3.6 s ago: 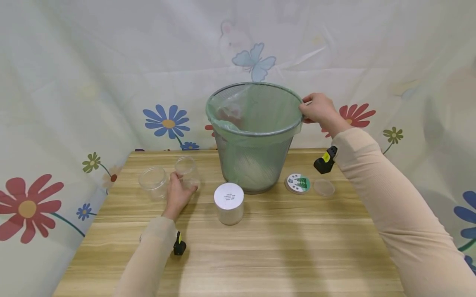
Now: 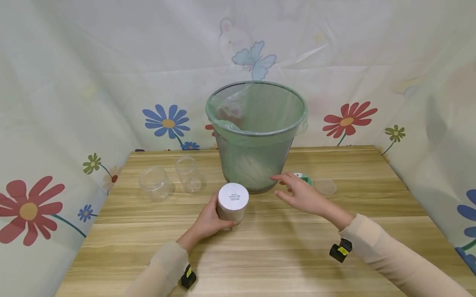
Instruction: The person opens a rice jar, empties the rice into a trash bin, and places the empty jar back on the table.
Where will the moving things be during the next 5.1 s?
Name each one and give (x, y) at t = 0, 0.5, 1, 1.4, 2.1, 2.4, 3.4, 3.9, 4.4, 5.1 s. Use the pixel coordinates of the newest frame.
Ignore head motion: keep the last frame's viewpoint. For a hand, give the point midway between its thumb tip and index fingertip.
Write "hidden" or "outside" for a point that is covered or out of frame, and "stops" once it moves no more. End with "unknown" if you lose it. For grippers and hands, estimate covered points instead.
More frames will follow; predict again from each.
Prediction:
wide clear plastic rice jar: (231, 210) (234, 205) (238, 199) (243, 197) stops
round white jar lid with printed text: (234, 196) (242, 194) (250, 192) (255, 192) (258, 192) (259, 193) (261, 194) (262, 190) (263, 191) (261, 198)
left hand: (234, 204) (236, 202) (240, 198) (244, 197) (248, 197) stops
right hand: (276, 184) (273, 181) (265, 180) (259, 183) (257, 187) (257, 190) (260, 199) (260, 183) (260, 187) (259, 199)

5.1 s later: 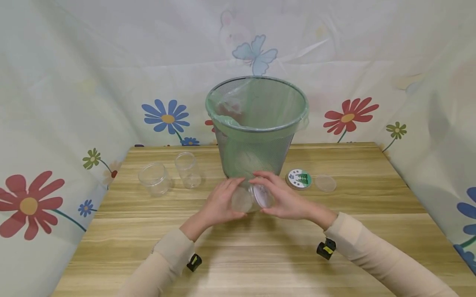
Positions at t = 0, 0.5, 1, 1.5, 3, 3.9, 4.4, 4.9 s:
wide clear plastic rice jar: (245, 196) (242, 196) (239, 195) (236, 195) (234, 196) (221, 187) (210, 173) (198, 156)
round white jar lid with printed text: (261, 195) (265, 195) (276, 192) (286, 197) (280, 203) stops
left hand: (249, 195) (245, 195) (238, 193) (234, 195) (232, 195) (220, 188) (209, 174) (198, 157)
right hand: (258, 195) (262, 195) (274, 190) (284, 195) (276, 200) (287, 175) (296, 153) (307, 132)

